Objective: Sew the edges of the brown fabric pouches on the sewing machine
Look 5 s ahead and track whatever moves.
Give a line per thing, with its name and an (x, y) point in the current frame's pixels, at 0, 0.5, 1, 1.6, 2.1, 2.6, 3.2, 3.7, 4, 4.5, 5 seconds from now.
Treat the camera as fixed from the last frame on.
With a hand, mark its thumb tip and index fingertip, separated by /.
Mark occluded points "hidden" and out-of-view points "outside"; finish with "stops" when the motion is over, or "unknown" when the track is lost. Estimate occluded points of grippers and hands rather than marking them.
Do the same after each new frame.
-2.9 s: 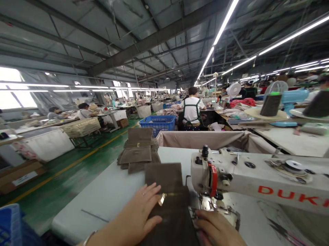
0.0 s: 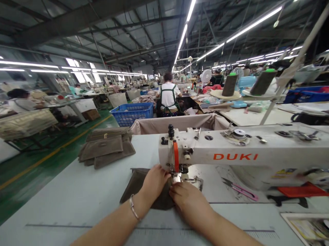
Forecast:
brown fabric zip pouch: (147, 189) (147, 188) (149, 190) (149, 190) (150, 188) (150, 187) (150, 185) (151, 180) (152, 180) (147, 179) (146, 177)
pink thread snips: (241, 190) (241, 190) (241, 190) (241, 190) (241, 190) (241, 190) (241, 190) (241, 190) (241, 190) (224, 190) (207, 190)
metal swing-away seam guide: (195, 181) (195, 181) (195, 181) (195, 181) (189, 189) (185, 180) stops
left hand: (168, 174)/(169, 173) (167, 185)/(174, 182) (168, 186)/(175, 182) (169, 185)/(175, 181) (170, 209)/(175, 193) (166, 193)/(174, 188) (171, 197)/(179, 190) (170, 198)/(176, 194) (171, 195)/(176, 196) (167, 197)/(174, 187) (167, 188)/(171, 186)
right hand: (172, 196)/(168, 193) (174, 198)/(168, 192) (177, 199)/(168, 192) (177, 198)/(169, 193) (201, 191)/(189, 185) (189, 186)/(186, 183) (180, 209)/(174, 211) (186, 204)/(179, 205) (187, 202)/(182, 206) (218, 187)/(212, 184) (210, 193)/(208, 194)

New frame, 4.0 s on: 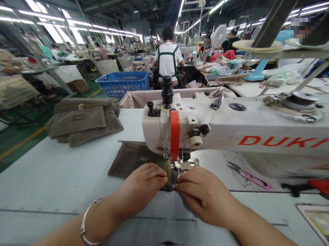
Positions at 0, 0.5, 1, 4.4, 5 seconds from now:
brown fabric zip pouch: (140, 164) (134, 162) (134, 159) (137, 164) (139, 163)
pink thread snips: (250, 176) (232, 177) (211, 178) (230, 184) (230, 184)
left hand: (164, 182)/(170, 182) (159, 182)/(169, 171) (160, 172)/(165, 170) (160, 207)/(167, 198) (164, 186)/(171, 187)
right hand: (184, 191)/(178, 195) (225, 175)/(217, 170) (214, 182)/(212, 182) (182, 188)/(174, 187) (182, 196)/(169, 191)

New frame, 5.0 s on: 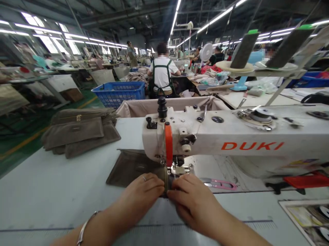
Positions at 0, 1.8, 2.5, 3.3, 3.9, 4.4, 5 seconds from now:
brown fabric zip pouch: (138, 171) (151, 211) (144, 208) (145, 209) (146, 210) (145, 199) (147, 178)
left hand: (161, 192)/(168, 193) (159, 181)/(170, 178) unknown
right hand: (178, 201)/(166, 197) (178, 189)/(165, 177) (167, 194)/(168, 188) outside outside unknown

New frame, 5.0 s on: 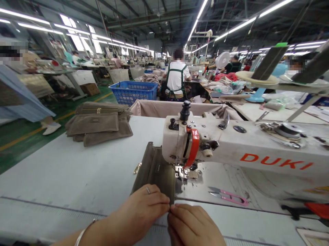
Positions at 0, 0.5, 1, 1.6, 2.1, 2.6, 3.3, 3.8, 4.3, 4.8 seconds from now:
brown fabric zip pouch: (156, 176) (155, 163) (156, 150) (139, 179) (142, 189) (141, 194) (147, 176) (148, 159) (150, 161) (149, 163)
left hand: (161, 210)/(173, 214) (164, 187)/(174, 188) (168, 168)/(173, 174) (170, 188)/(174, 180) (165, 212)/(173, 198) (177, 220)/(180, 205) (171, 194)/(179, 189) (167, 180)/(173, 178) (168, 180)/(172, 178) (172, 183)/(175, 184)
right hand: (175, 222)/(167, 217) (177, 200)/(169, 193) (177, 192)/(169, 183) (182, 193)/(172, 185) (184, 193)/(173, 188) (184, 198)/(171, 190) (187, 194)/(173, 178) (189, 184)/(184, 179) (185, 185)/(182, 188) (180, 186)/(175, 186)

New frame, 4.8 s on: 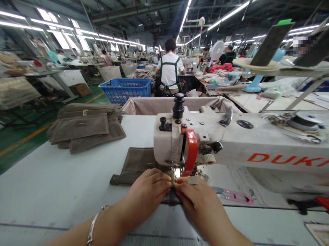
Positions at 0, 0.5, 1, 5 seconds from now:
brown fabric zip pouch: (144, 167) (142, 163) (142, 160) hidden
brown fabric zip pouch: (81, 125) (81, 125) (81, 125) (73, 115)
left hand: (171, 187)/(174, 188) (171, 178)/(174, 180) (169, 173)/(172, 176) (74, 125)/(79, 127)
right hand: (180, 190)/(174, 190) (181, 185)/(173, 182) (183, 184)/(173, 176) unknown

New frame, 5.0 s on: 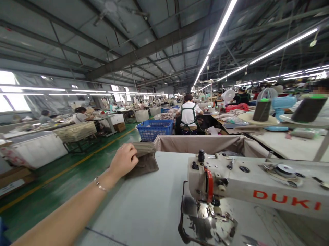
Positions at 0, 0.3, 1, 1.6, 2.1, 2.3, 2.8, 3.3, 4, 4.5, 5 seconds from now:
brown fabric zip pouch: (138, 153) (177, 227) outside outside outside (167, 224) (173, 214) (174, 215) (174, 215) (174, 211) (177, 211)
metal swing-away seam guide: (225, 221) (225, 221) (225, 221) (225, 221) (225, 221) (225, 221) (225, 221) (225, 221) (225, 221) (219, 228) (219, 215)
left hand: (138, 159)/(138, 160) outside/(180, 226) outside/(193, 245) outside (180, 242)/(179, 242) (185, 207)/(185, 204) (194, 216)/(202, 213) (194, 219)/(202, 214) (194, 218)/(201, 213) (196, 245)/(204, 233) (199, 230)/(208, 228)

